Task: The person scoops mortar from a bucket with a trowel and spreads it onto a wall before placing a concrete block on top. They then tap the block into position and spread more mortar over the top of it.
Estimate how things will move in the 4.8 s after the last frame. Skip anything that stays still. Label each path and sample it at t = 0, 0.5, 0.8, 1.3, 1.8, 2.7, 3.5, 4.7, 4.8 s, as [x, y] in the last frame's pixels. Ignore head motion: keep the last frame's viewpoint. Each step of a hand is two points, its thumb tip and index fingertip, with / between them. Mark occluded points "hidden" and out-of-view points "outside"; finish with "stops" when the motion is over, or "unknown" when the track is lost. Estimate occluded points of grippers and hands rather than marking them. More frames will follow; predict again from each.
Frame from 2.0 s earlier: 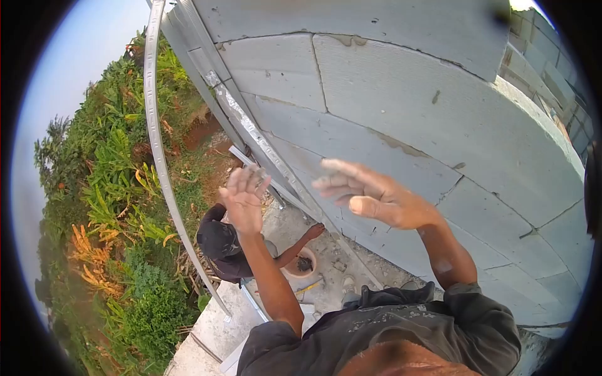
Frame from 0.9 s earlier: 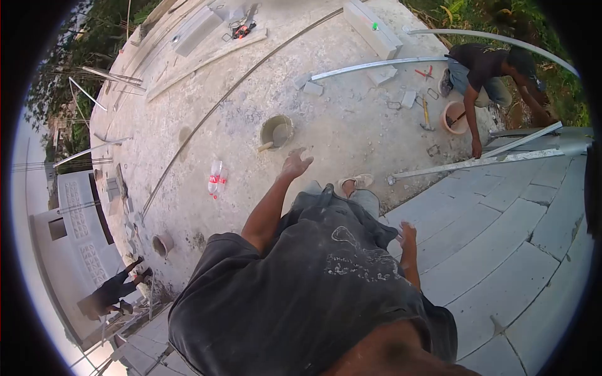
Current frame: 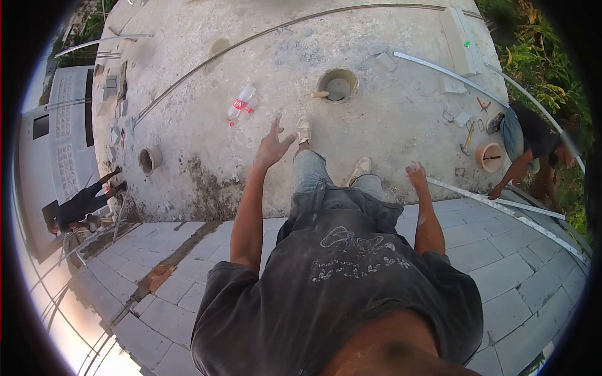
mortar bucket: [337, 86] [337, 86] [337, 86] [335, 81] [326, 63] [303, 54] [318, 36] [469, 165] [485, 189]
wooden-handled trowel: [329, 95] [329, 95] [329, 95] [329, 95] [331, 91] [298, 81] [320, 73] [421, 177] [437, 195]
left hand: [296, 139]/[286, 116] [271, 75]/[266, 74] [269, 106]/[263, 105] [279, 101]/[270, 101] [306, 25]/[312, 43] [302, 21]/[294, 19] outside [501, 137]/[493, 136] [518, 163]/[510, 164]
right hand: [407, 165]/[412, 158] [332, 127]/[340, 122] [346, 94]/[360, 89] [331, 84]/[332, 82] [324, 37]/[321, 35] [293, 93]/[319, 90] [299, 86]/[311, 67] [442, 235]/[438, 224] [454, 259]/[449, 247]

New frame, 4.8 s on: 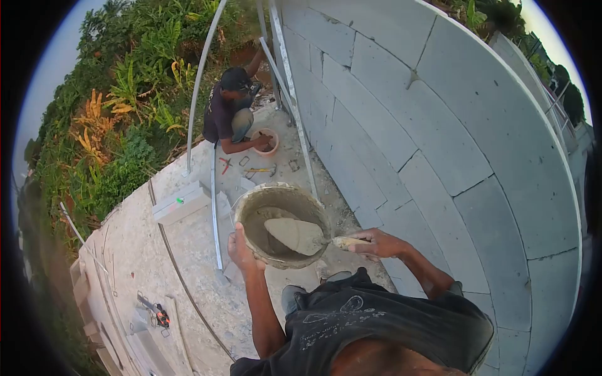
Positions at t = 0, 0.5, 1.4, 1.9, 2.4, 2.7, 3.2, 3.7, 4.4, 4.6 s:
mortar bucket: [281, 224] [325, 145] [277, 144] [296, 130] [322, 123] [332, 123] [338, 132] [359, 129] [325, 140] [306, 147]
wooden-handled trowel: [315, 240] [397, 84] outside [466, 10] [366, 160] [340, 173] [342, 185] [408, 144] [527, 63] [543, 78]
left hand: [238, 225]/[244, 233] [288, 127]/[293, 128] [263, 120]/[259, 128] [280, 105]/[276, 113] [315, 95]/[305, 101] [332, 102]/[319, 107] [329, 101]/[320, 106] [341, 88]/[346, 95] [311, 107]/[311, 112] [297, 117]/[291, 123]
right hand: [350, 249]/[346, 243] [437, 83]/[427, 102] outside [470, 13]/[491, 16] [369, 167]/[378, 149] [337, 181]/[351, 178] [348, 195]/[355, 194] [431, 150]/[428, 157] [553, 97]/[560, 85] [565, 120]/[572, 104]

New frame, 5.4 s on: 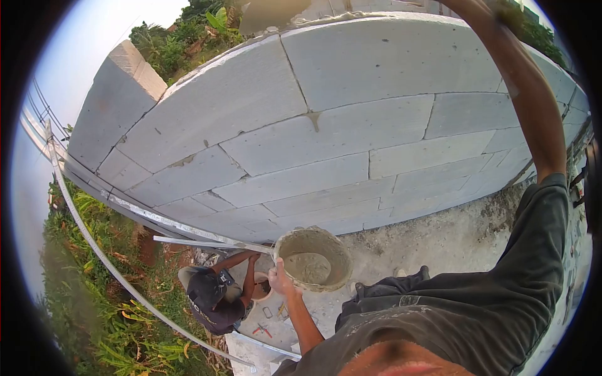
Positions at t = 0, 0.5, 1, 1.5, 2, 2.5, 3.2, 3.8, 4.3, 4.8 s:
mortar bucket: [312, 259] [306, 260] [337, 224] [402, 197] [420, 191] [407, 207] [329, 270] [292, 280] [292, 276] [291, 272]
wooden-handled trowel: [287, 9] [363, 128] [396, 203] [415, 222] [456, 196] [469, 5] outside [237, 33] hidden hidden
left hand: [277, 258]/[282, 271] [272, 258]/[276, 271] [307, 214]/[305, 228] [379, 184]/[375, 201] [377, 183]/[377, 189] [365, 206]/[368, 214] [293, 272]/[300, 283] [260, 282]/[265, 296] unknown
right hand: outside [419, 4]/outside [434, 212]/[421, 194] [442, 224]/[435, 215] [489, 194]/[479, 190] [509, 25]/[498, 16] [443, 3]/outside [291, 10]/outside unknown

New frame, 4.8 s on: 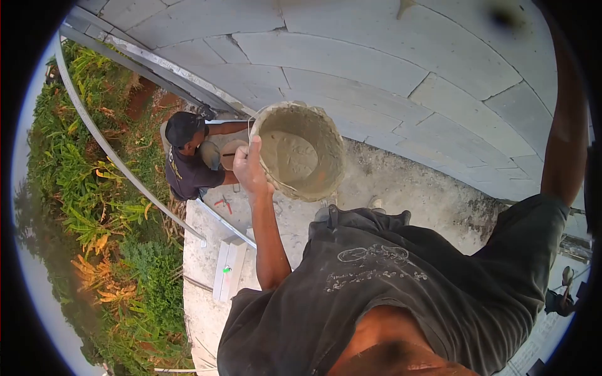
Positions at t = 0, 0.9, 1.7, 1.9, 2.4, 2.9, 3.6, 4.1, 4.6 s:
mortar bucket: [297, 150] [305, 119] [290, 109] [283, 130] [272, 150] [274, 145] [315, 120] [315, 123] [313, 128]
wooden-handled trowel: hidden [348, 142] hidden hidden hidden outside [330, 121] [331, 144] [338, 154]
left hand: [251, 135]/[252, 154] [254, 108]/[256, 125] [235, 107]/[242, 112] [235, 124]/[240, 137] [229, 145]/[234, 161] [230, 136]/[232, 151] [262, 99]/[260, 115] [269, 101]/[265, 118] [276, 108]/[270, 129]

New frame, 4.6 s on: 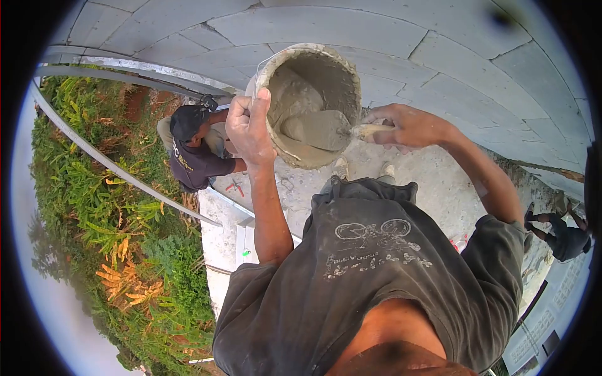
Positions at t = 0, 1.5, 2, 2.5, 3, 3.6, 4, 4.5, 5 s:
mortar bucket: [306, 105] [253, 201] [248, 183] [264, 180] [264, 179] [262, 187] [287, 155] [444, 193] [434, 222]
wooden-handled trowel: [339, 130] hidden hidden hidden hidden [74, 48] [329, 141] [453, 207] [434, 233]
left hand: [261, 91]/[258, 114] [216, 225]/[223, 226] [212, 216]/[219, 215] [222, 200]/[227, 199] [222, 204]/[226, 203] [221, 207]/[228, 209] [244, 163]/[250, 155] [439, 172]/[437, 157] [442, 207]/[439, 201]

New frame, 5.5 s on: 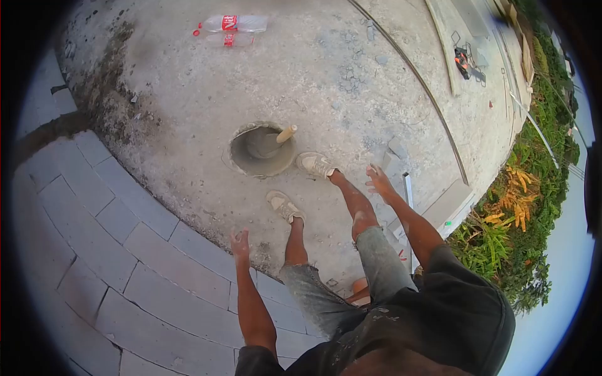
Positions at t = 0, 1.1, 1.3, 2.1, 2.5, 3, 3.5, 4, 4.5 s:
light grey concrete block: [470, 17] [470, 17] [470, 17] [470, 17] [470, 17] [470, 17] [456, 6] [451, 6] hidden
left hand: [246, 230]/[235, 228] [435, 30]/[355, 23] outside unknown
right hand: [368, 167]/[371, 165] [535, 146]/[523, 138] [545, 121]/[536, 117] unknown

